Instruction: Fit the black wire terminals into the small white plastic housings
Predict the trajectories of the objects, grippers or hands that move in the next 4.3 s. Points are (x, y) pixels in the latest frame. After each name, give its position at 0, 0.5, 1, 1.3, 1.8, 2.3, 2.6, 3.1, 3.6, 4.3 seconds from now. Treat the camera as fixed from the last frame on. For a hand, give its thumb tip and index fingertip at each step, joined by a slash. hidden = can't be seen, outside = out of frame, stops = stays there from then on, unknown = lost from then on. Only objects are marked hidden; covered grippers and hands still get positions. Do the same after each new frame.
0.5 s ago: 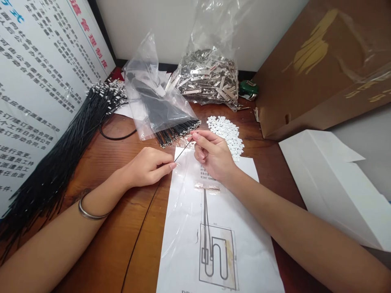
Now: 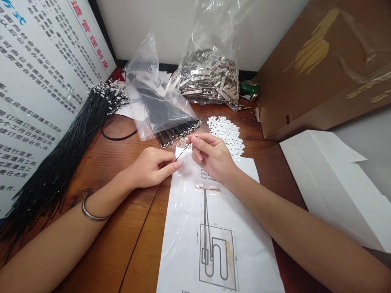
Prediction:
black wire with metal terminal: (151, 205) (151, 207) (157, 206) (156, 208) (156, 208) (156, 209) (159, 207) (151, 206) (140, 207) (140, 207)
small white plastic housing: hidden hidden hidden hidden hidden (198, 128) (179, 143) (177, 147) (177, 153) (182, 151)
left hand: (181, 165)/(167, 174) (188, 153)/(187, 166) (188, 152)/(188, 164) (185, 150)/(187, 157) (186, 153)/(187, 159) (180, 147)/(179, 150) (178, 143)/(174, 146) (183, 143)/(179, 154) (181, 147)/(178, 151) (187, 151)/(179, 151)
right hand: (190, 138)/(189, 139) (183, 150)/(182, 147) (183, 152)/(180, 150) (204, 128)/(199, 127) (214, 135)/(209, 134) (197, 131)/(196, 135) (180, 142)/(178, 145) (179, 148)/(177, 149) (176, 153)/(178, 157) (181, 152)/(185, 161)

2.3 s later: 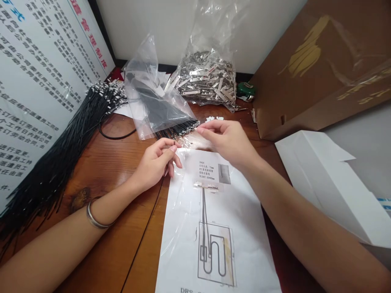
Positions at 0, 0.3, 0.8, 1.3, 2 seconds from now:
black wire with metal terminal: (155, 208) (159, 205) (151, 204) (139, 206) (139, 205)
small white plastic housing: (197, 129) (179, 142) (177, 147) (177, 153) (182, 150)
right hand: (196, 131)/(195, 135) (179, 142)/(178, 145) (178, 147)/(176, 149) (176, 152)/(177, 157) (181, 151)/(184, 160)

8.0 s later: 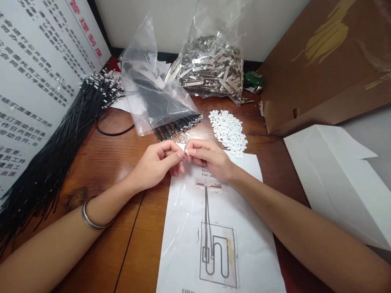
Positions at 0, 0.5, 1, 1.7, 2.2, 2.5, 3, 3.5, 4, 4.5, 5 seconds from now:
black wire with metal terminal: (140, 207) (141, 208) (138, 208) (140, 209) (137, 210) stops
right hand: (186, 151)/(192, 162) (186, 152)/(194, 163) (184, 154)/(191, 165) (185, 151)/(190, 161) (186, 157)/(188, 171) (186, 156)/(191, 169) stops

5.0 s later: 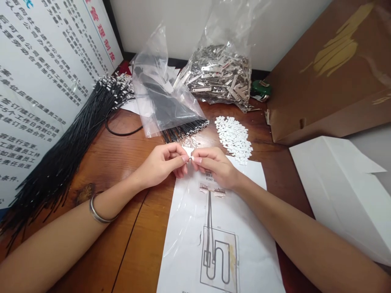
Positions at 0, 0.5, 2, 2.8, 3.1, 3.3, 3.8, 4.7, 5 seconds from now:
black wire with metal terminal: (141, 208) (141, 207) (105, 127) hidden hidden hidden hidden hidden hidden
left hand: (197, 157)/(187, 163) (198, 161)/(188, 164) (118, 97)/(125, 129) (159, 144)/(166, 140) (160, 142)/(165, 140) (160, 142)/(163, 141) (158, 141)/(162, 138) (157, 139)/(159, 136) (155, 140)/(159, 136)
right hand: (193, 159)/(199, 172) (192, 161)/(201, 173) (214, 130)/(213, 147) (201, 141)/(204, 155) (200, 143)/(202, 155) (200, 143)/(202, 156) (198, 144)/(200, 157) (195, 146)/(199, 159) (194, 147)/(198, 159)

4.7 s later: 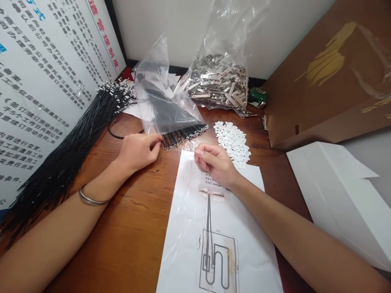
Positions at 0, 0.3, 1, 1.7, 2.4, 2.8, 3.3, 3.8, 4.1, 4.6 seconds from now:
left hand: (158, 143)/(160, 140) (156, 144)/(160, 141) (159, 145)/(151, 150) (163, 153)/(158, 159) (173, 166)/(165, 172) (172, 155)/(159, 158) (171, 148)/(159, 148) (182, 164)/(182, 150) (180, 160)/(181, 149) (177, 156)/(179, 149)
right hand: (195, 151)/(199, 163) (193, 151)/(198, 163) (194, 152)/(197, 163) (185, 159)/(182, 162) (185, 166)/(168, 153) (185, 160)/(173, 155) (187, 163)/(174, 158) (205, 150)/(198, 138) (201, 152)/(192, 141) (196, 161)/(185, 151)

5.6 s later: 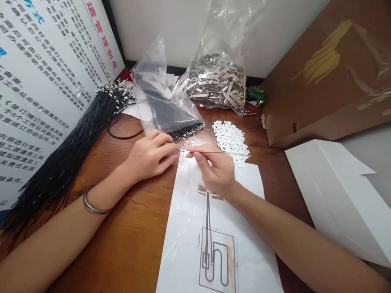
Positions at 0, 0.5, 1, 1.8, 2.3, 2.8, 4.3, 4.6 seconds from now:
black wire with metal terminal: (182, 151) (191, 181) (167, 194) (155, 204) (152, 207) (150, 208) (143, 207) (142, 208)
left hand: (177, 156)/(178, 150) (174, 175)/(195, 176) (182, 169)/(174, 167) (179, 168)/(173, 172) (183, 164)/(178, 172) (187, 157)/(186, 166) stops
right hand: (194, 154)/(184, 152) (214, 130)/(206, 133) (189, 150)/(188, 156) (186, 153)/(185, 163) (184, 156)/(179, 151) (186, 155)/(179, 150) (228, 143)/(220, 143) (225, 145)/(219, 145)

